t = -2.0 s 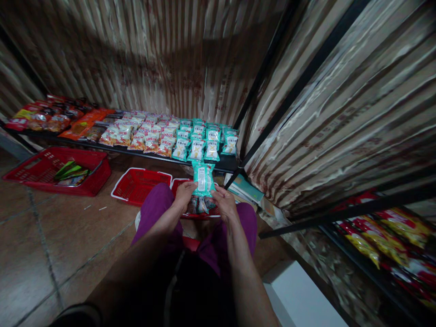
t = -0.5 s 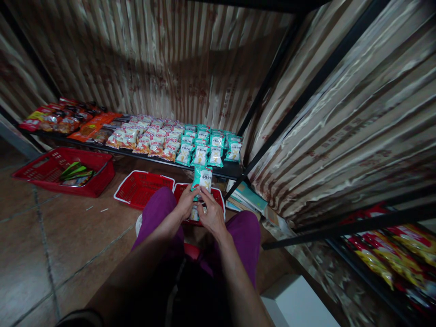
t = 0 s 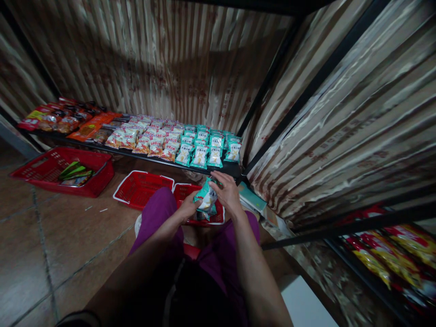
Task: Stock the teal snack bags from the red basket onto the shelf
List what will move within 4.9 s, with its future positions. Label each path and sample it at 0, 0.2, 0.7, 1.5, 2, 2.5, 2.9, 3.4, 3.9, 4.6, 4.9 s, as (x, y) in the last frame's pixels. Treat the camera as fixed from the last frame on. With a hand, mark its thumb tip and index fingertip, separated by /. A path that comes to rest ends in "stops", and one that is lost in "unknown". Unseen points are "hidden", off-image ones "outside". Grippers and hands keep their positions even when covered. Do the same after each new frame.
teal snack bag: (206, 196) (209, 200) (210, 197) (208, 194) (200, 186) (209, 187) (216, 189) (222, 180) (229, 168) (239, 155) (239, 156)
left hand: (204, 202)/(204, 193) (206, 204)/(205, 195) (202, 197)/(204, 196) (201, 197)/(202, 196) (197, 190)/(196, 191) (206, 190)/(203, 191) (215, 197)/(208, 191) (222, 187)/(216, 184) (228, 174)/(223, 169) (235, 162)/(232, 157) (235, 163)/(232, 158)
right hand: (211, 183)/(210, 175) (211, 179)/(210, 180) (215, 175)/(215, 176) (220, 176)/(218, 178) (208, 200)/(207, 196) (214, 202)/(213, 197) (220, 204)/(219, 200) (228, 192)/(227, 189) (234, 173)/(238, 172) (239, 164)/(245, 158) (239, 163)/(245, 158)

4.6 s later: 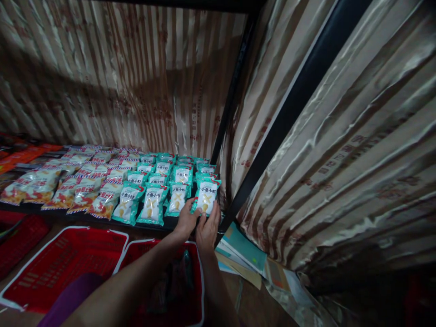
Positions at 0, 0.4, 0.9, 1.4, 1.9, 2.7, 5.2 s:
left hand: (201, 209)/(198, 199) (203, 209)/(200, 199) (205, 207)/(199, 198) (202, 201)/(195, 193) (201, 198)/(197, 191) (198, 197)/(191, 189) (200, 197)/(190, 187)
right hand: (207, 213)/(216, 201) (208, 209)/(218, 199) (206, 208)/(216, 198) (207, 203)/(214, 195) (208, 200)/(212, 193) (206, 200)/(212, 194) unknown

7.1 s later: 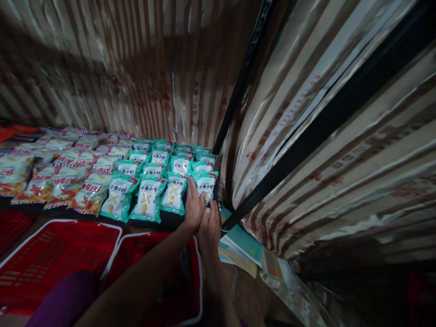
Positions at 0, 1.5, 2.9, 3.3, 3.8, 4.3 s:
left hand: (203, 193)/(192, 178) (203, 194)/(197, 180) (182, 220)/(183, 204) (170, 221)/(170, 203) (173, 215)/(171, 197) (180, 216)/(174, 197)
right hand: (208, 210)/(210, 200) (209, 211)/(213, 198) (190, 225)/(192, 205) (178, 217)/(182, 201) (178, 201)/(179, 193) (176, 192)/(174, 189)

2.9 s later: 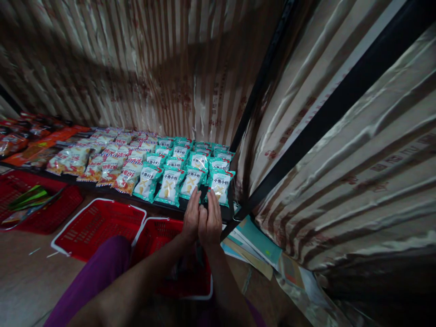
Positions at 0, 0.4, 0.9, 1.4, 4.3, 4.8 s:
left hand: (198, 206)/(200, 193) (188, 206)/(188, 192) (191, 201)/(190, 187) (197, 203)/(192, 187) unknown
right hand: (205, 209)/(208, 193) (195, 201)/(199, 190) (196, 189)/(197, 184) (194, 182)/(193, 180) (172, 252)/(173, 252) (169, 254)/(176, 247)

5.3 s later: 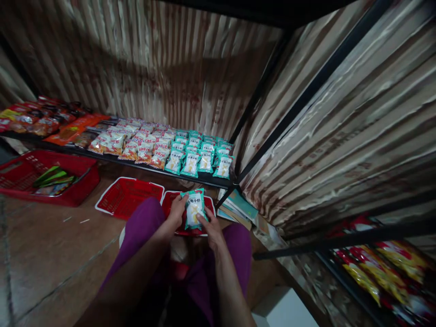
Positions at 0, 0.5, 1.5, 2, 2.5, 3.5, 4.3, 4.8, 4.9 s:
teal snack bag: (194, 209) (201, 203) (205, 209) (203, 210) (205, 213) (191, 192) (196, 190) stops
left hand: (190, 194)/(189, 198) (197, 185)/(195, 188) (205, 206)/(205, 202) (203, 215)/(201, 202) (204, 219)/(203, 204) (192, 191)/(191, 193) (191, 192)/(185, 186) (190, 188)/(186, 184) (190, 187)/(185, 183)

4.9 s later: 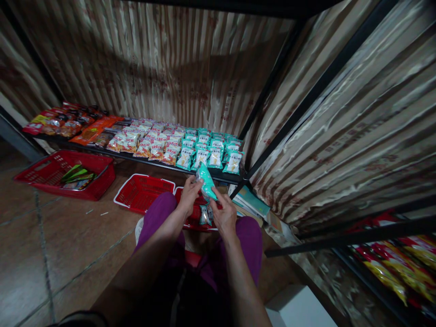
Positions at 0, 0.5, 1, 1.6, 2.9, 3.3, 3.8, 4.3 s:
teal snack bag: (207, 183) (202, 184) (201, 183) (201, 188) (199, 189) (199, 188) (199, 190) (199, 192)
left hand: (203, 180)/(197, 177) (193, 170)/(194, 174) (189, 169)/(190, 171) (188, 171)/(188, 174) (189, 173)/(187, 174) (190, 174)/(187, 174) (191, 174)/(189, 175) (191, 174)/(190, 177)
right hand: (213, 199)/(212, 188) (210, 206)/(201, 192) (205, 199)/(205, 201) (202, 205)/(204, 204) (210, 203)/(212, 205) (211, 201)/(215, 198) (209, 203)/(210, 192) (209, 206)/(205, 193)

